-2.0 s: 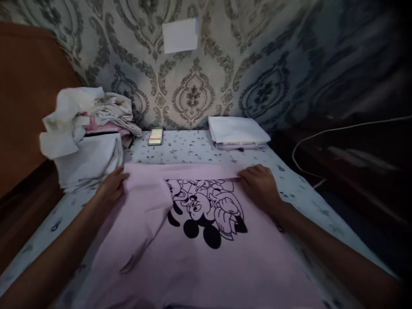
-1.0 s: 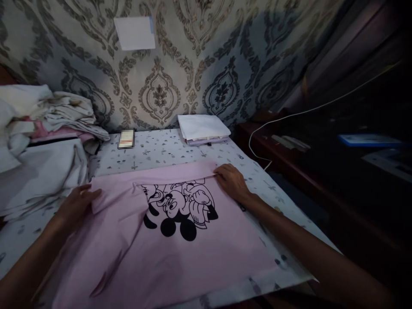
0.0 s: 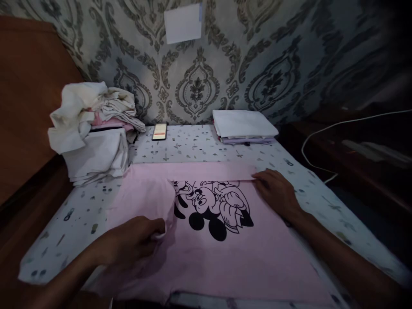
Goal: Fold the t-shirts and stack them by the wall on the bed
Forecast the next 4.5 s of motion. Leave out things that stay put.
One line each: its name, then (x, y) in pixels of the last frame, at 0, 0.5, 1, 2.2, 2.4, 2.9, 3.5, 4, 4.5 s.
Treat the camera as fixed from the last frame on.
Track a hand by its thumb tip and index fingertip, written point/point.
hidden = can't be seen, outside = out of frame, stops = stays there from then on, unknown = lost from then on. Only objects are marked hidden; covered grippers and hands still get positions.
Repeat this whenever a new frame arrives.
left hand: (155, 245)/(154, 246) (123, 173)/(129, 172) (123, 175)/(130, 169) (174, 202)/(176, 200) (178, 190)/(180, 189) (179, 186)/(176, 190) (167, 181)/(164, 167) (131, 175)/(133, 167) (126, 168)/(129, 168)
right hand: (256, 180)/(251, 178) (186, 221)/(175, 203) (135, 264)/(136, 271) (254, 185)/(247, 185) (258, 182)/(252, 182) (266, 184)/(257, 183) (219, 171)/(219, 162) (226, 171)/(228, 162) (131, 235)/(124, 219)

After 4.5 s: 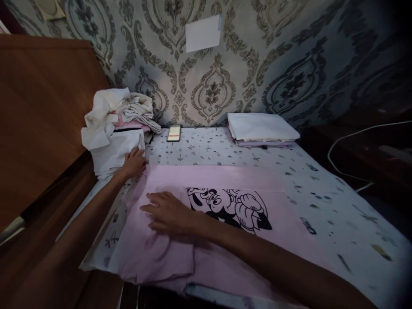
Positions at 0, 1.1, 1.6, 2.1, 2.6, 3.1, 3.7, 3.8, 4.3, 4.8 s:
left hand: (143, 166)/(145, 166) (159, 182)/(161, 177) (153, 210)/(155, 208) (149, 209)/(155, 208) (145, 203)/(157, 198) (157, 190)/(152, 192) (160, 180)/(156, 182) stops
right hand: (150, 225)/(144, 211) (172, 228)/(168, 219) (186, 272)/(184, 281) (202, 283)/(183, 275) (213, 202)/(214, 205) (207, 189)/(208, 185) (211, 175)/(210, 176) (214, 173)/(213, 171) (196, 218)/(197, 220) (204, 210)/(198, 219)

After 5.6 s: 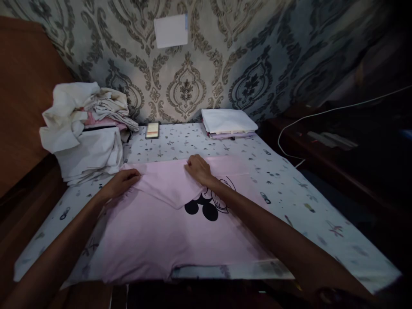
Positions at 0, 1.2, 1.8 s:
left hand: (141, 177)/(139, 182) (157, 183)/(163, 177) (186, 201)/(188, 200)
right hand: (188, 164)/(188, 166) (189, 168)/(186, 171) (193, 157)/(186, 158)

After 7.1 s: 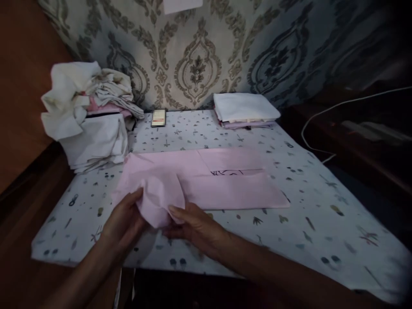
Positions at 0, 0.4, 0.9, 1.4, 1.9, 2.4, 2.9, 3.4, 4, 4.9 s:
left hand: (148, 189)/(152, 180) (140, 189)/(142, 183) (151, 208)/(148, 221) (171, 166)/(173, 168) (139, 190)/(143, 191) (126, 195)/(128, 199) (130, 173)/(131, 174) (131, 173)/(127, 179) (126, 167)/(135, 164) (120, 189)/(126, 187)
right hand: (167, 207)/(161, 204) (188, 187)/(184, 184) (195, 197)/(194, 191) (196, 192)/(193, 188) (183, 167)/(184, 171) (174, 165)/(174, 165) (166, 166)/(162, 169) (157, 182)/(150, 180) (155, 183)/(147, 179) (204, 192)/(197, 181)

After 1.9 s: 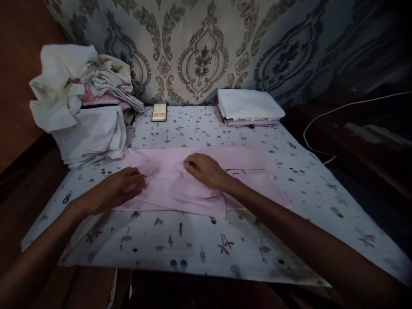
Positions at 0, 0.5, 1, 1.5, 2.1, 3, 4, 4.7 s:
left hand: (140, 188)/(143, 190) (125, 193)/(127, 197) (130, 170)/(130, 171) (131, 170)/(126, 176) (125, 163)/(134, 160) (119, 187)/(125, 185) (185, 160)/(183, 163) (180, 157)/(179, 158)
right hand: (187, 165)/(187, 170) (176, 163)/(176, 162) (168, 163)/(164, 166) (158, 180)/(150, 177) (156, 181)/(148, 177) (208, 192)/(201, 181) (216, 172)/(218, 165) (220, 184)/(213, 167)

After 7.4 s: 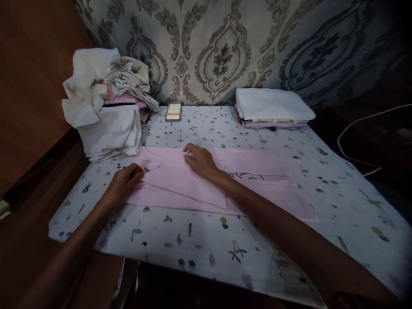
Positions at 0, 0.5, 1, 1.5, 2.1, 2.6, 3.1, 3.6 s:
left hand: (144, 172)/(142, 176) (161, 185)/(162, 165) (205, 171)/(209, 164) (210, 147)/(212, 149) (210, 145)/(210, 147) (211, 160)/(214, 151) (160, 160)/(154, 147) (162, 172)/(160, 156)
right hand: (188, 156)/(184, 154) (191, 175)/(184, 163) (239, 170)/(228, 166) (216, 202)/(218, 196) (220, 201)/(222, 212) (219, 187)/(211, 183) (201, 187)/(203, 167) (222, 200)/(224, 176)

